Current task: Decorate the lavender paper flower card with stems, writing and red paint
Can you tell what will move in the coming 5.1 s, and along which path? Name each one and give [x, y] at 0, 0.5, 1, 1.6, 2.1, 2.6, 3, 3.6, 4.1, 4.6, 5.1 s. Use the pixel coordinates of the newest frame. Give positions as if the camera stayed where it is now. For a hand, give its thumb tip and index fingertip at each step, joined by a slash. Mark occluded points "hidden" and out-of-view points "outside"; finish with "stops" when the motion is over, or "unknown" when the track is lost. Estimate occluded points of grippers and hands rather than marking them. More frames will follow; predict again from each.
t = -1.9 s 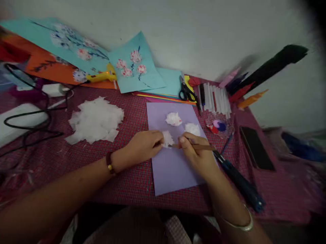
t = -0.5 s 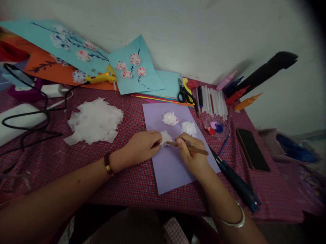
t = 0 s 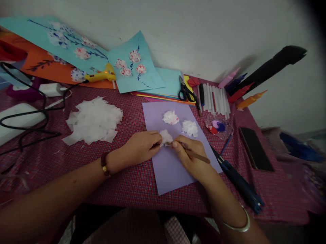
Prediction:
wooden craft stick: [190, 152] [198, 145] [197, 146] [198, 146] [196, 143] [199, 143] [198, 143] [203, 147] [190, 147] [189, 147] [194, 148]
small white tissue piece: [166, 140] [164, 141] [166, 148] [162, 142] [151, 136] [173, 140] [161, 140] [168, 146] [168, 144] stops
left hand: [160, 145]/[157, 148] [160, 146]/[157, 148] [151, 135]/[149, 137] [158, 141]/[156, 143] [150, 133]/[150, 132] [168, 139]/[166, 143] [155, 145]/[148, 146] [160, 144]/[157, 147] [161, 142]/[158, 145] [162, 148]/[158, 145] [160, 143]/[156, 144]
right hand: [172, 143]/[175, 153] [186, 135]/[182, 146] [187, 134]/[184, 151] [192, 132]/[185, 147] [187, 132]/[184, 146] [189, 131]/[187, 146] [188, 132]/[186, 146] [190, 134]/[186, 150] [179, 138]/[179, 151] [176, 137]/[176, 149] [182, 137]/[182, 151]

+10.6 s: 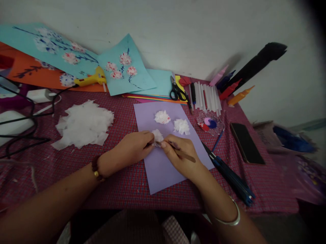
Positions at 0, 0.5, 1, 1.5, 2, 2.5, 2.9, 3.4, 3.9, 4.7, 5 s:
wooden craft stick: [176, 150] [176, 151] [175, 153] [175, 154] [174, 155] [173, 157] [172, 159] stops
right hand: [162, 143]/[165, 152] [162, 144]/[164, 152] [162, 145]/[164, 153] [160, 145]/[162, 153] [160, 147]/[163, 155] [159, 150]/[159, 156] [158, 152]/[159, 158] [158, 152]/[158, 157] [158, 151]/[159, 157] [158, 153]/[158, 159] [158, 154]/[158, 159]

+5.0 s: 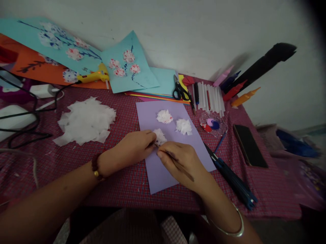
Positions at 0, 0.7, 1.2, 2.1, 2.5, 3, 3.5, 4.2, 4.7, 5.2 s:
wooden craft stick: [174, 161] [174, 162] [174, 162] [172, 168] [171, 169] [171, 169] [171, 170] [171, 174] [169, 176] [170, 177]
right hand: [160, 154]/[160, 159] [160, 154]/[160, 160] [160, 153]/[160, 159] [156, 158]/[155, 162] [156, 160]/[156, 163] [156, 160]/[155, 163] [156, 162]/[155, 163] [154, 164]/[154, 165] [153, 167]/[154, 166] [153, 168]/[154, 168]

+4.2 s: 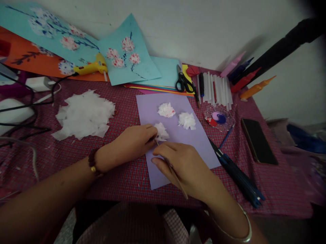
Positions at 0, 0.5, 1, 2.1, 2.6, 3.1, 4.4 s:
wooden craft stick: [172, 170] [170, 172] [171, 174] [172, 180] [172, 180] [171, 179] [207, 133]
left hand: [153, 139]/[150, 142] [153, 139]/[150, 142] [154, 139]/[150, 142] [151, 141]/[150, 143] [151, 141]/[149, 143] [154, 140]/[151, 143] [154, 140]/[157, 137]
right hand: [154, 160]/[154, 161] [153, 163]/[154, 162] [153, 164]/[154, 164] [151, 169]/[155, 170] [151, 170]/[156, 170] [152, 169]/[153, 169] [195, 121]/[181, 129]

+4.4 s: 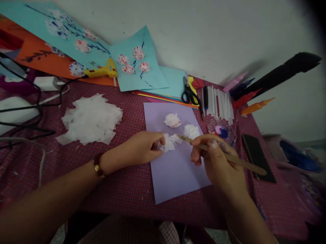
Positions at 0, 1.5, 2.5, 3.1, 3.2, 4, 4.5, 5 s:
wooden craft stick: [219, 153] [203, 156] [208, 150] [193, 161] [191, 167] [188, 171] [200, 165] [214, 157]
small white tissue piece: [167, 143] [157, 130] [164, 147] [164, 144] [165, 145] [168, 145] [167, 145] [165, 145]
left hand: [160, 151]/[163, 148] [158, 136]/[156, 135] [155, 148]/[151, 152] [156, 148]/[154, 151] [154, 151]/[152, 152] [160, 147]/[162, 150] [159, 145]/[159, 148] [163, 150]/[161, 147]
right hand: [207, 139]/[192, 144] [190, 146]/[184, 160] [195, 138]/[190, 152] [177, 151]/[179, 163] [174, 156]/[177, 167] [173, 159]/[176, 170] [180, 153]/[185, 167] [193, 146]/[193, 160]

